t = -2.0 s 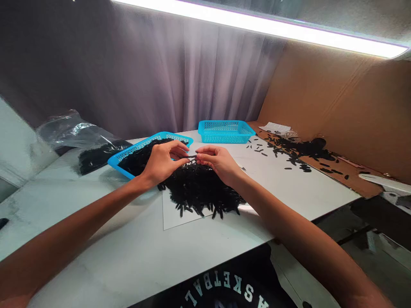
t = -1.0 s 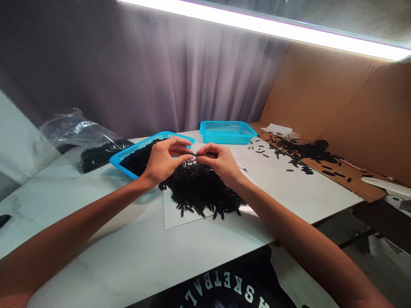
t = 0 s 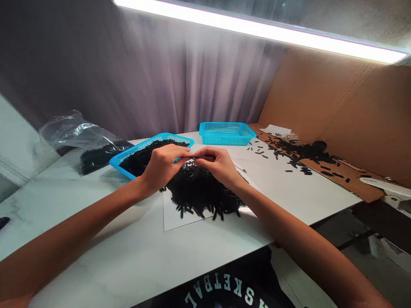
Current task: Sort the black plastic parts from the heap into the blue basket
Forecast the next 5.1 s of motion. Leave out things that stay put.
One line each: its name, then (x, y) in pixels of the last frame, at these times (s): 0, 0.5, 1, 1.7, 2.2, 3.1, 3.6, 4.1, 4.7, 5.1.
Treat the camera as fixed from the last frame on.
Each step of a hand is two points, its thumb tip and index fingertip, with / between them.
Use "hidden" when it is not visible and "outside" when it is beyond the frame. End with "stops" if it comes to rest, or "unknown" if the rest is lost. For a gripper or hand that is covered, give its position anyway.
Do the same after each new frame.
left hand: (190, 157)/(195, 156) (192, 160)/(194, 157) (196, 161)/(192, 151) (195, 160)/(191, 149) (194, 160)/(191, 151) (196, 161)/(192, 152) stops
right hand: (195, 161)/(193, 158) (193, 159)/(192, 156) (194, 159)/(195, 158) (193, 159)/(196, 160) (194, 160)/(196, 160) (191, 161)/(195, 162) (194, 162)/(198, 160) (191, 165)/(196, 164) (192, 167)/(195, 166) (191, 167)/(195, 167)

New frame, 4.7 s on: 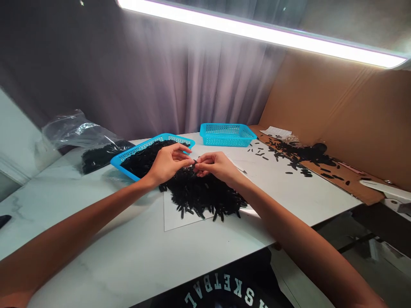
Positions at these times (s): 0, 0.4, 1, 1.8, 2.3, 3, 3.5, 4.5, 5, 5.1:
left hand: (196, 162)/(191, 153) (197, 164)/(192, 155) (197, 160)/(194, 153) (196, 162)/(192, 146) (195, 161)/(193, 145) (195, 162)/(194, 150) (195, 163)/(194, 152) (197, 164)/(197, 156) (195, 162)/(197, 160) (196, 162)/(197, 160)

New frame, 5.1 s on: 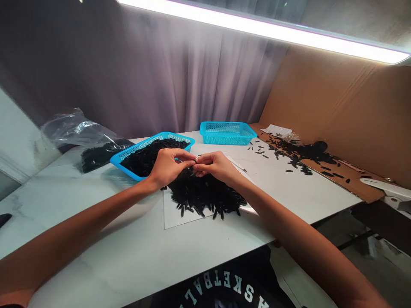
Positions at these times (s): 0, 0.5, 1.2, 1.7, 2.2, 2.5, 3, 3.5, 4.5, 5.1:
small black plastic parts bunch: (195, 161) (196, 164) (196, 170) (196, 164) (192, 165) (173, 176) (179, 179) stops
left hand: (196, 161)/(197, 159) (196, 164)/(199, 161) (198, 170)/(197, 172) (197, 164)/(196, 166) (192, 167)/(189, 166) (177, 176)/(173, 175) (180, 178)/(177, 176) (182, 182)/(177, 174) stops
right hand: (193, 168)/(192, 168) (190, 172)/(193, 172) (193, 180)/(194, 179) (191, 173)/(194, 174) (196, 168)/(194, 171) (190, 165)/(188, 169) (178, 180)/(180, 174) stops

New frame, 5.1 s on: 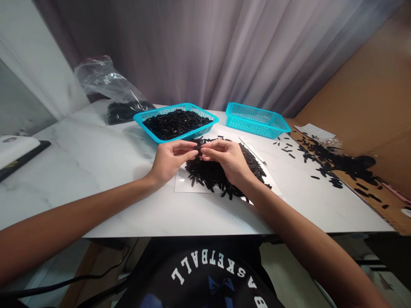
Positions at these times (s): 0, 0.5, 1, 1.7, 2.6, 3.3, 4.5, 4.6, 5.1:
right hand: (200, 150)/(203, 148) (199, 152)/(202, 150) (199, 151)/(203, 150) (198, 154)/(203, 154) (200, 153)/(205, 152) (200, 154)/(205, 153) (197, 156)/(200, 152) (197, 156)/(201, 152) (206, 147)/(210, 144)

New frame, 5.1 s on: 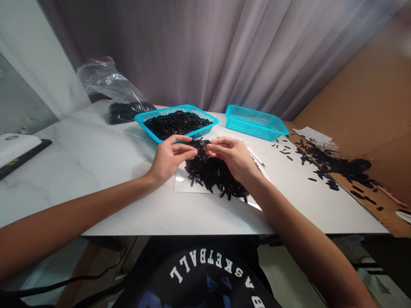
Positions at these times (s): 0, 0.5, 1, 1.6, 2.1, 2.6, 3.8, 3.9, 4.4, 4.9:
right hand: (206, 148)/(210, 145) (210, 143)/(214, 142) (198, 155)/(202, 151) (198, 155)/(203, 151) (197, 156)/(203, 152) (197, 154)/(203, 152) (197, 155)/(203, 152) (197, 154)/(203, 152) (200, 152)/(206, 149) (197, 154)/(201, 152)

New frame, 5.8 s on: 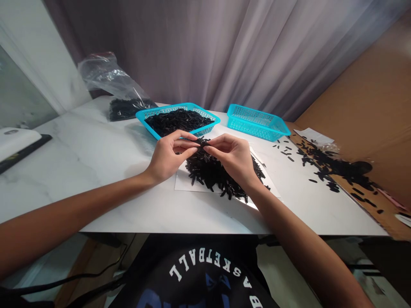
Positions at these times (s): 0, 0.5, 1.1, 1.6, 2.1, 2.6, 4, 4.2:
small black plastic parts bunch: (202, 145) (200, 149) (199, 150) (199, 150) (200, 151) (200, 152) (206, 165) (206, 159)
left hand: (199, 149)/(196, 140) (200, 151)/(197, 139) (200, 154)/(198, 143) (200, 152)/(198, 144) (201, 152)/(197, 142) (201, 153)/(194, 140) (202, 184)/(195, 183) (201, 172)/(204, 169)
right hand: (203, 148)/(208, 147) (201, 153)/(203, 151) (198, 155)/(203, 151) (197, 156)/(202, 154) (197, 156)/(202, 157) (196, 156)/(201, 159) (206, 165)/(205, 167) (206, 157)/(205, 160)

